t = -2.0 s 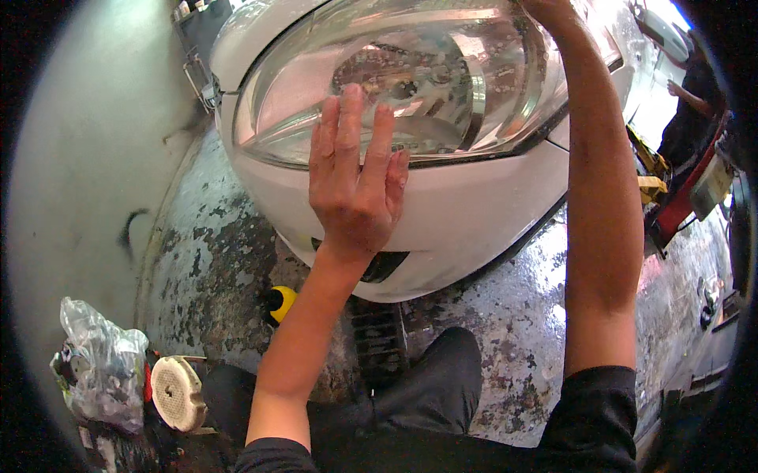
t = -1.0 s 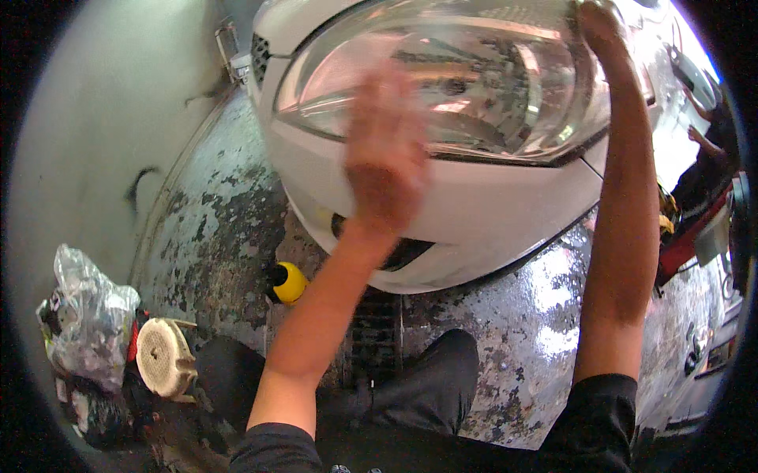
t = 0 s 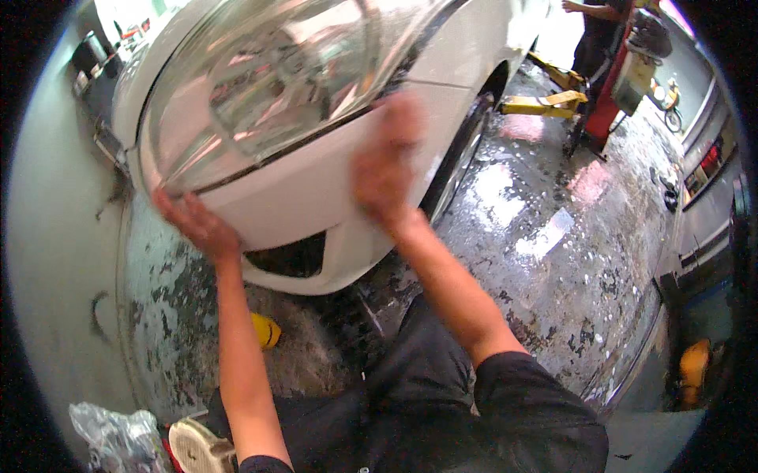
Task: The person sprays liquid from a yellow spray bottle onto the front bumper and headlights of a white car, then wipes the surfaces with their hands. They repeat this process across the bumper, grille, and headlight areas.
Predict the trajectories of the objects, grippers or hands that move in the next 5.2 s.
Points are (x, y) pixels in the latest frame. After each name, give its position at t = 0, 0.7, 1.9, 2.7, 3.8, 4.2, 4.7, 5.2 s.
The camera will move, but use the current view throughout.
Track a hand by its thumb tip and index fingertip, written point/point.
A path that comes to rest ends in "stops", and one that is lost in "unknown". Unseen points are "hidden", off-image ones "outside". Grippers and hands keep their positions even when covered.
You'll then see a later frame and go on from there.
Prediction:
yellow pump spray bottle: (264, 331) (264, 331) (264, 331) (264, 331) (158, 310) (118, 312) (142, 299) (137, 308)
blue detailing clay piece: hidden (418, 211) hidden (430, 220) (141, 135) (164, 183) (215, 172) (324, 158)
left hand: (187, 196)/(159, 188) (182, 189)/(150, 180) (176, 191)/(139, 180) (187, 228)/(165, 220) (157, 300)/(165, 311) (117, 290)/(125, 293) (118, 266)/(116, 248) (116, 266)/(126, 261)
right hand: (362, 142)/(377, 99) (383, 221)/(415, 212) (369, 254)/(361, 253) (435, 219)/(441, 210) (167, 162)/(139, 148) (192, 196)/(167, 180) (297, 173)/(301, 139) (308, 175)/(334, 137)

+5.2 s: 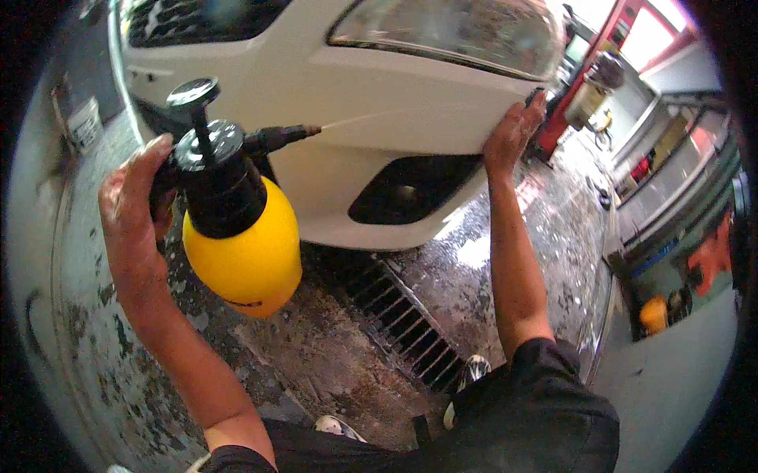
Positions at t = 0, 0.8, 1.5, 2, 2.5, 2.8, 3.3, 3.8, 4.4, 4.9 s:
yellow pump spray bottle: (235, 225) (172, 254) (189, 238) (233, 276) (254, 297) (252, 300) (245, 300) (244, 303) (255, 306) (256, 314)
blue detailing clay piece: (533, 96) (302, 131) (310, 217) (358, 222) (407, 227) (417, 220) (466, 192) (470, 194) (410, 209) (329, 230)
left hand: (153, 145)/(165, 153) (118, 162)/(134, 155) (140, 167)/(149, 148) (214, 226)/(214, 238) (216, 270)/(221, 282) (213, 271)/(219, 285) (196, 271)/(201, 278) (204, 276)/(206, 286) (225, 296)/(223, 303) (256, 299)/(259, 317)
right hand: (517, 103)/(538, 86) (330, 183)/(305, 166) (348, 244)/(327, 228) (387, 249)/(375, 233) (408, 249)/(400, 229) (421, 242)/(413, 222) (446, 188)/(470, 173) (465, 192)/(476, 188) (396, 233)/(385, 228) (324, 235)/(316, 227)

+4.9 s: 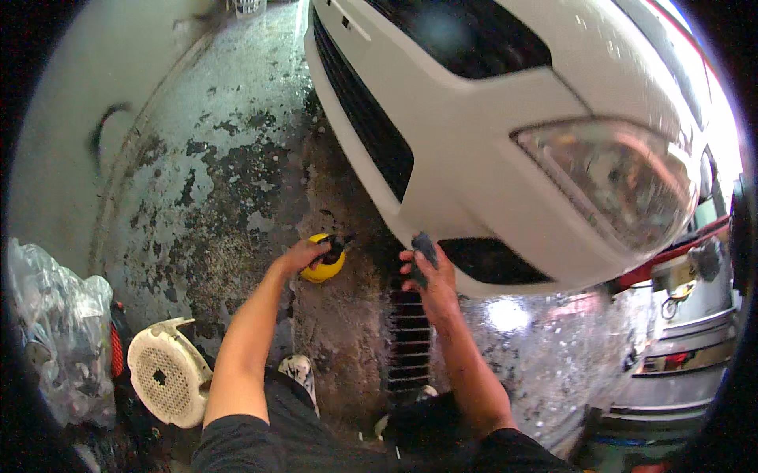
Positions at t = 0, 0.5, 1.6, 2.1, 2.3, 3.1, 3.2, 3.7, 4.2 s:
yellow pump spray bottle: (323, 257) (251, 216) outside outside outside outside outside outside outside
blue detailing clay piece: (423, 252) (463, 166) (341, 41) (330, 10) (331, 21) hidden hidden hidden outside
left hand: (331, 247)/(322, 259) (249, 212)/(255, 256) outside outside outside outside outside outside outside
right hand: (418, 253)/(416, 241) (488, 172)/(458, 144) (351, 30)/(346, 26) (343, 6)/(339, 1) (343, 13)/(338, 10) outside outside outside outside

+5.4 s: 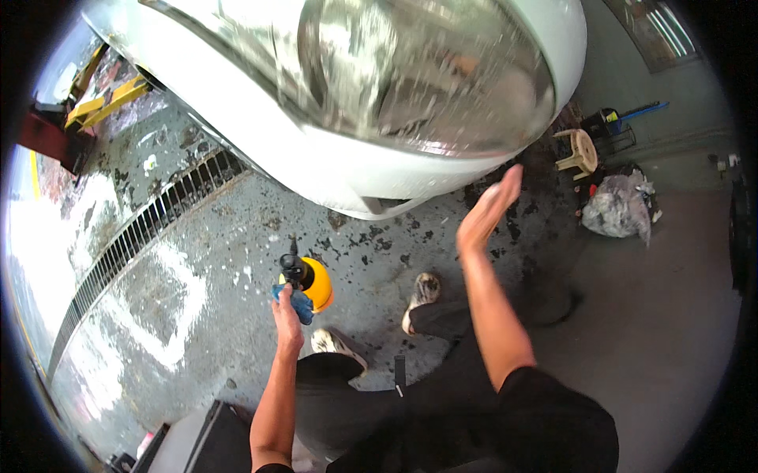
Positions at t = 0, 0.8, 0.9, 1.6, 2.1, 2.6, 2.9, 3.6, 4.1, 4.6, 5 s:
yellow pump spray bottle: (307, 280) (329, 252) (326, 249) (317, 248) (312, 252) (310, 255) (311, 254) (319, 249) (321, 245) (293, 272) (370, 271)
blue detailing clay piece: (297, 303) (320, 255) (318, 253) (308, 244) (305, 249) (306, 250) (304, 251) (302, 250) (299, 246) (255, 300) (322, 313)
left hand: (284, 285)/(294, 289) (322, 245)/(320, 252) (317, 242)/(316, 247) (306, 236)/(308, 237) (305, 239)/(307, 244) (307, 241)/(307, 245) (304, 242)/(305, 245) (301, 241)/(303, 244) (301, 237)/(303, 239) (248, 281)/(249, 275) (324, 281)/(334, 280)
right hand: (486, 185)/(510, 166) (309, 136)/(286, 107) (294, 139)/(269, 119) (320, 194)/(301, 184) (299, 177)/(277, 166) (356, 202)/(340, 190) (311, 166)/(293, 153) (420, 166)/(453, 156) (497, 156)/(527, 143) (397, 172)/(430, 152) (480, 152)/(508, 140)

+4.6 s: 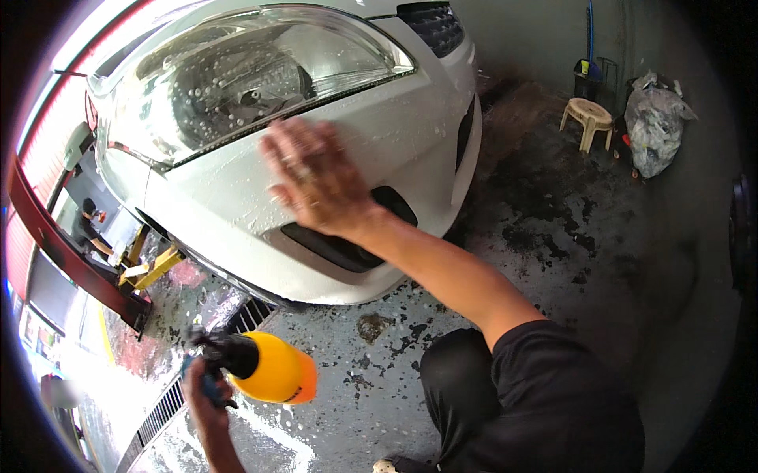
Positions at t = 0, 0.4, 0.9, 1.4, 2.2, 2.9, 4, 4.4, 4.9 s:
yellow pump spray bottle: (261, 364) (266, 307) (292, 295) (279, 358) (286, 373) (321, 387) (319, 394) (344, 360) (318, 346)
blue detailing clay piece: (211, 387) (151, 314) (173, 323) (221, 385) (236, 385) (291, 348) (302, 364) (275, 377) (226, 373)
left hand: (196, 360)/(205, 360) (141, 262)/(166, 277) (139, 259)/(182, 271) (190, 353)/(214, 357) (207, 365)/(231, 357) (277, 341)/(307, 338) (274, 348)/(303, 343) (245, 356)/(275, 349) (191, 341)/(217, 325)
right hand: (276, 189)/(269, 140) (378, 128)/(389, 90) (400, 99)/(425, 73) (299, 149)/(304, 100) (301, 271)/(277, 254) (403, 276)/(389, 268) (427, 248)/(435, 234) (461, 198)/(464, 195) (365, 152)/(392, 119)

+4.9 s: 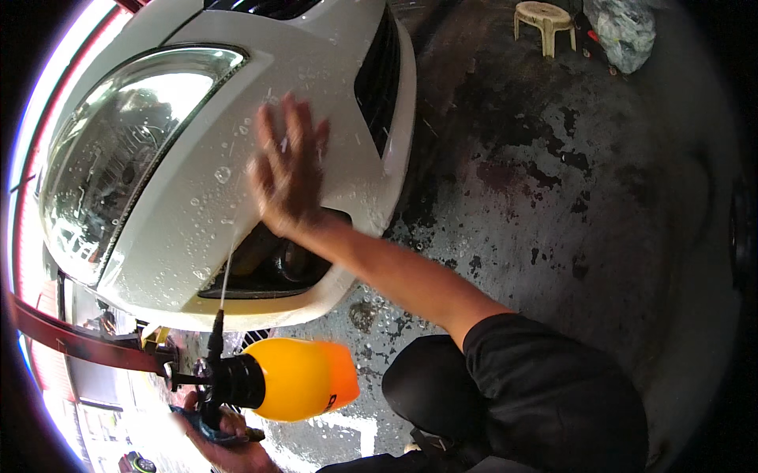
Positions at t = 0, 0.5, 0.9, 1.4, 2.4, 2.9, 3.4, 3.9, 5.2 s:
yellow pump spray bottle: (282, 380) (262, 324) (274, 151) (362, 91) (415, 17) (430, 33) (434, 60) (473, 212) (439, 17)
blue detailing clay piece: (207, 429) (135, 368) (120, 220) (250, 126) outside outside (414, 21) (508, 227) outside
left hand: (170, 412)/(185, 390) (108, 341)/(138, 316) (84, 191)/(128, 175) (203, 99)/(231, 102) outside/(361, 8) outside (395, 16)/(384, 30) (487, 220)/(462, 242) outside/(413, 21)
right hand: (250, 164)/(266, 110) (343, 7)/outside (338, 3)/outside (348, 11)/outside (356, 11)/outside (387, 6)/(387, 1) (424, 110)/(408, 94) (409, 203)/(387, 201) outside/(391, 5)

